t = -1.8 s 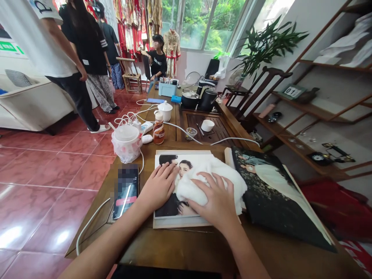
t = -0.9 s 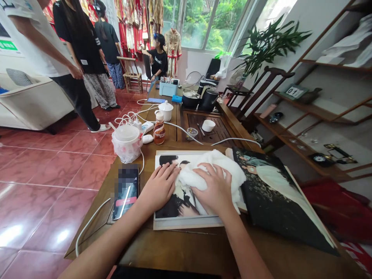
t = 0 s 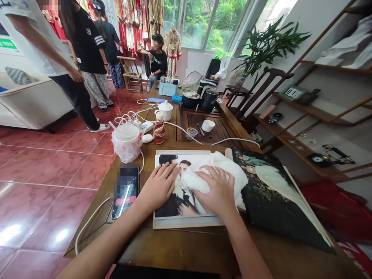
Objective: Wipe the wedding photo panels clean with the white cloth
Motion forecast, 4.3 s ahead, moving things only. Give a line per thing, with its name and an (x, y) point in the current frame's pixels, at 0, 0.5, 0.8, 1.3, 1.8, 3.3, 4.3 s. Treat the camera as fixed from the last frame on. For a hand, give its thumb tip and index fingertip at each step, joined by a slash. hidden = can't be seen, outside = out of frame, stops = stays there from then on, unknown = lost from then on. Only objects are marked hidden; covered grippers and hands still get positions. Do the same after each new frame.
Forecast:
white cloth: (215, 180) (208, 194) (215, 180) (205, 193) (219, 178) (224, 185) (204, 196)
right hand: (196, 186)/(195, 175) (192, 211)/(187, 196) (198, 189)/(196, 177) (192, 214)/(185, 197) (199, 184)/(200, 173) (198, 192)/(201, 181) (182, 220)/(183, 197)

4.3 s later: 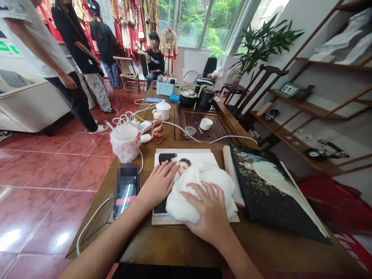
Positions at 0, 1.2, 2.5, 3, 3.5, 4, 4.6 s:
white cloth: (202, 193) (226, 186) (200, 194) (203, 179) (210, 171) (217, 188) (217, 192)
right hand: (181, 217)/(181, 195) (203, 198)/(205, 186) (178, 218)/(180, 200) (183, 195)/(183, 180) (189, 180)/(191, 171) (199, 206)/(197, 191) (202, 213)/(197, 197)

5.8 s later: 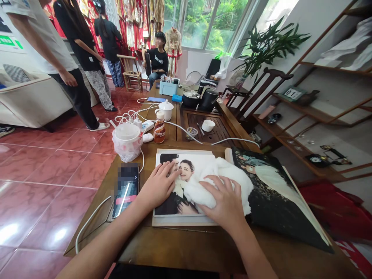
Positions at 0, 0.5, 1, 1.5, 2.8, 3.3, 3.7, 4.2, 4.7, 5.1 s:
white cloth: (219, 185) (221, 185) (215, 178) (220, 193) (214, 179) (216, 191) (209, 181) (218, 191) (224, 191) (217, 182)
right hand: (200, 199)/(199, 184) (203, 200)/(200, 186) (198, 188)/(196, 173) (202, 214)/(198, 195) (194, 189)/(194, 175) (196, 210)/(194, 192) (188, 193)/(188, 178) (196, 205)/(195, 189) (201, 203)/(201, 187) (196, 190)/(197, 176)

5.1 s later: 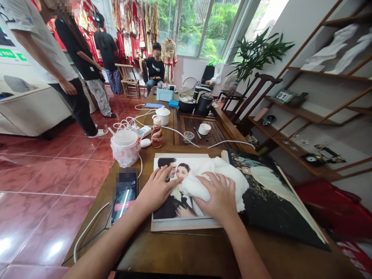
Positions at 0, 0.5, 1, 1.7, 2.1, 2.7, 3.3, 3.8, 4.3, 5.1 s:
white cloth: (216, 184) (218, 193) (219, 186) (216, 186) (212, 185) (216, 193) (215, 196) (209, 179) (218, 191) (220, 191)
left hand: (172, 187)/(183, 179) (173, 184)/(184, 177) (172, 185)/(182, 177) (173, 183)/(178, 172) stops
right hand: (196, 192)/(197, 179) (201, 212)/(197, 194) (199, 199)/(198, 184) (196, 199)/(196, 184) (193, 199)/(192, 183) (197, 213)/(192, 189) (198, 216)/(192, 196) (191, 189)/(189, 177) (200, 207)/(195, 191) (205, 206)/(198, 191)

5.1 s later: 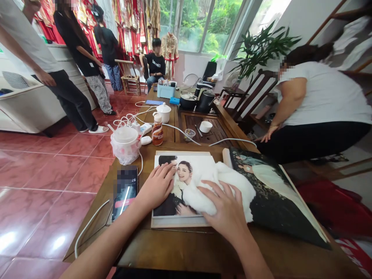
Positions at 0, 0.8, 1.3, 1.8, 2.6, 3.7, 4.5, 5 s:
white cloth: (220, 191) (229, 200) (219, 170) (227, 190) (214, 188) (204, 190) (210, 188) (211, 186)
right hand: (205, 205)/(198, 190) (213, 213)/(207, 197) (201, 173)/(200, 163) (206, 198)/(204, 184) (191, 205)/(191, 186) (186, 213)/(183, 190) (190, 205)/(188, 186) (191, 206)/(190, 187)

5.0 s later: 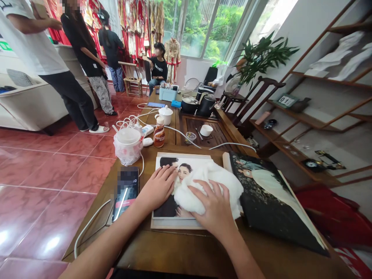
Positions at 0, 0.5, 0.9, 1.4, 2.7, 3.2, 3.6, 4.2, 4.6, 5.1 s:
white cloth: (209, 189) (212, 182) (214, 195) (210, 181) (209, 199) (208, 184) (211, 191) (212, 196) (207, 186) (209, 197)
right hand: (190, 208)/(188, 189) (194, 196)/(192, 181) (194, 213)/(192, 194) (191, 191)/(190, 179) (188, 220)/(185, 197) (189, 198)/(188, 180) (195, 206)/(191, 188) (193, 214)/(189, 194) (189, 200)/(188, 182) (191, 218)/(189, 197)

